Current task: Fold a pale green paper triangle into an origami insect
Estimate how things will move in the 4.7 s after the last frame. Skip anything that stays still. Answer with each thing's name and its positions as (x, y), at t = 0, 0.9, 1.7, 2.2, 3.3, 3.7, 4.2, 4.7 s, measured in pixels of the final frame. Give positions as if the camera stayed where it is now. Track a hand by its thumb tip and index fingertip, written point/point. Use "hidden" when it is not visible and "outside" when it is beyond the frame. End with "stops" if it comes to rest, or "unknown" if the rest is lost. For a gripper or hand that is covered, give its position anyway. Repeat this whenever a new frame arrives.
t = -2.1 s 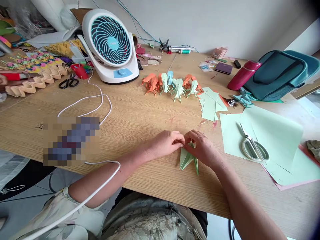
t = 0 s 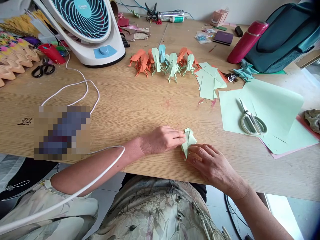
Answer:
left hand: (181, 143)/(186, 144) (180, 137)/(186, 138) (182, 136)/(181, 137) (182, 138)/(183, 140) (177, 155)/(182, 153) (176, 157)/(187, 153) (176, 157)/(188, 150) (174, 161)/(184, 157)
right hand: (194, 161)/(183, 158) (196, 151)/(184, 150) (190, 146)/(188, 138) (189, 141)/(183, 140) (190, 146)/(183, 145) (191, 145)/(183, 145) (191, 145)/(183, 145) (193, 148)/(181, 145)

